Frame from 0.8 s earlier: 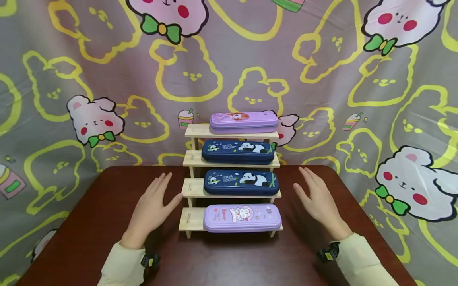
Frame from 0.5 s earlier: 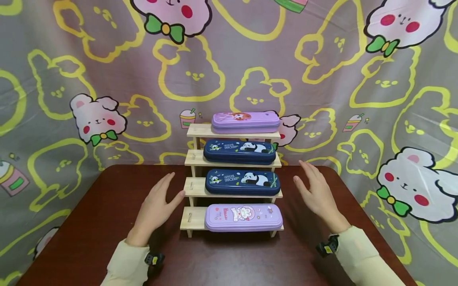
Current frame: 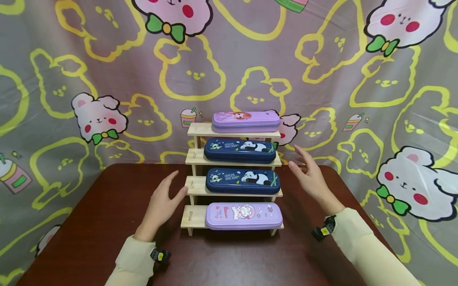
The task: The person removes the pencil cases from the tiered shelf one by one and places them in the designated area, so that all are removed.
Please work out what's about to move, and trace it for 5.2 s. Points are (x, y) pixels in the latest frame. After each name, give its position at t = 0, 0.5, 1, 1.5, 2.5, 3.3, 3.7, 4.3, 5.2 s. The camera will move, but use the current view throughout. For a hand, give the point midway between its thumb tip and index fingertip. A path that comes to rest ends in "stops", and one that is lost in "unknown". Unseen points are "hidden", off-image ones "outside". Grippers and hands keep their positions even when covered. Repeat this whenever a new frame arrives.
purple pencil case with cartoon girl: (246, 120) (246, 120) (246, 120) (246, 121) (250, 122) (265, 127) (277, 130) (295, 138) (320, 155)
left hand: (182, 179) (188, 179) (191, 178) stops
right hand: (292, 155) (286, 143) (282, 126) (272, 118) (270, 121) (287, 127) (299, 132) (318, 144) (343, 163)

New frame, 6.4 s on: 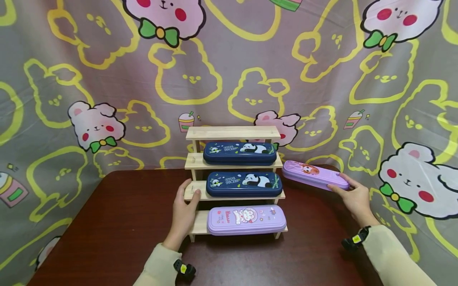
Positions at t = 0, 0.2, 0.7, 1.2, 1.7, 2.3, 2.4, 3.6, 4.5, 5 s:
right hand: (337, 178) (337, 178) (335, 180) (335, 184) (338, 184) (337, 182) (335, 182) (307, 178) (283, 164) (273, 160)

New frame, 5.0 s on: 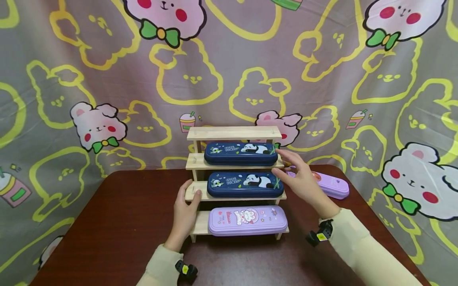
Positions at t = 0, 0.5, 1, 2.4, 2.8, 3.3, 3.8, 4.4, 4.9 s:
navy panda pencil case: (241, 153) (241, 153) (241, 152) (247, 159) (251, 162) (260, 165) (271, 168) (287, 173) (300, 176)
right hand: (274, 160) (266, 155) (262, 154) (269, 161) (275, 164) (285, 168) (296, 172) (313, 179) (327, 182)

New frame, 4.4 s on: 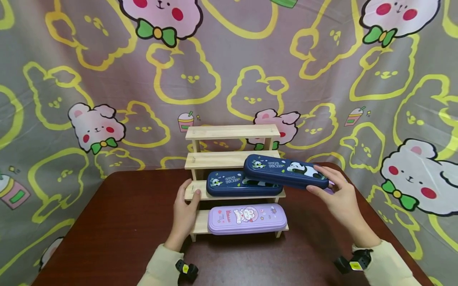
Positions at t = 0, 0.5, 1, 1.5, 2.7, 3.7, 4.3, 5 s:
navy panda pencil case: (286, 171) (299, 174) (312, 175) (323, 177) (318, 191) stops
right hand: (312, 176) (326, 180) (340, 184) (351, 186) (341, 197) (335, 199) stops

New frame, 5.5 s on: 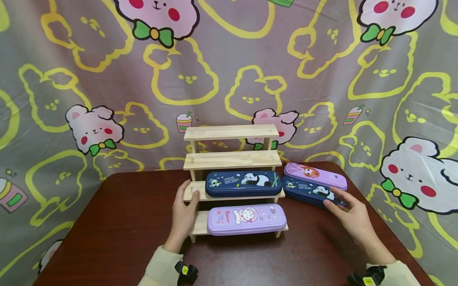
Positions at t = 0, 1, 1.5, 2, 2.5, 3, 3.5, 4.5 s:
navy panda pencil case: (243, 183) (243, 183) (243, 183) (243, 183) (243, 183) (244, 182) (244, 183) (252, 187)
right hand: (328, 194) (297, 188) (283, 183) (275, 181) (267, 179) (260, 180) (260, 183) (269, 189)

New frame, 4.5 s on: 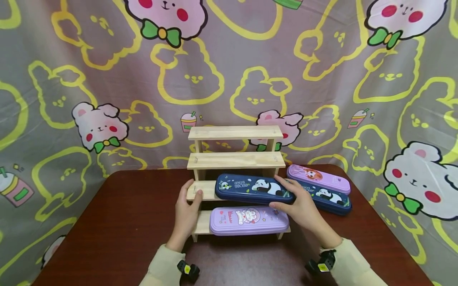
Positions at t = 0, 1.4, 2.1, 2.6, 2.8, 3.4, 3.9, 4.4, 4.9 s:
navy panda pencil case: (255, 188) (281, 197) (305, 196) (319, 196) (324, 196) (328, 200) (325, 209) (320, 213) (319, 214)
right hand: (272, 190) (299, 198) (324, 199) (339, 200) (345, 200) (349, 204) (344, 211) (337, 216) (336, 219)

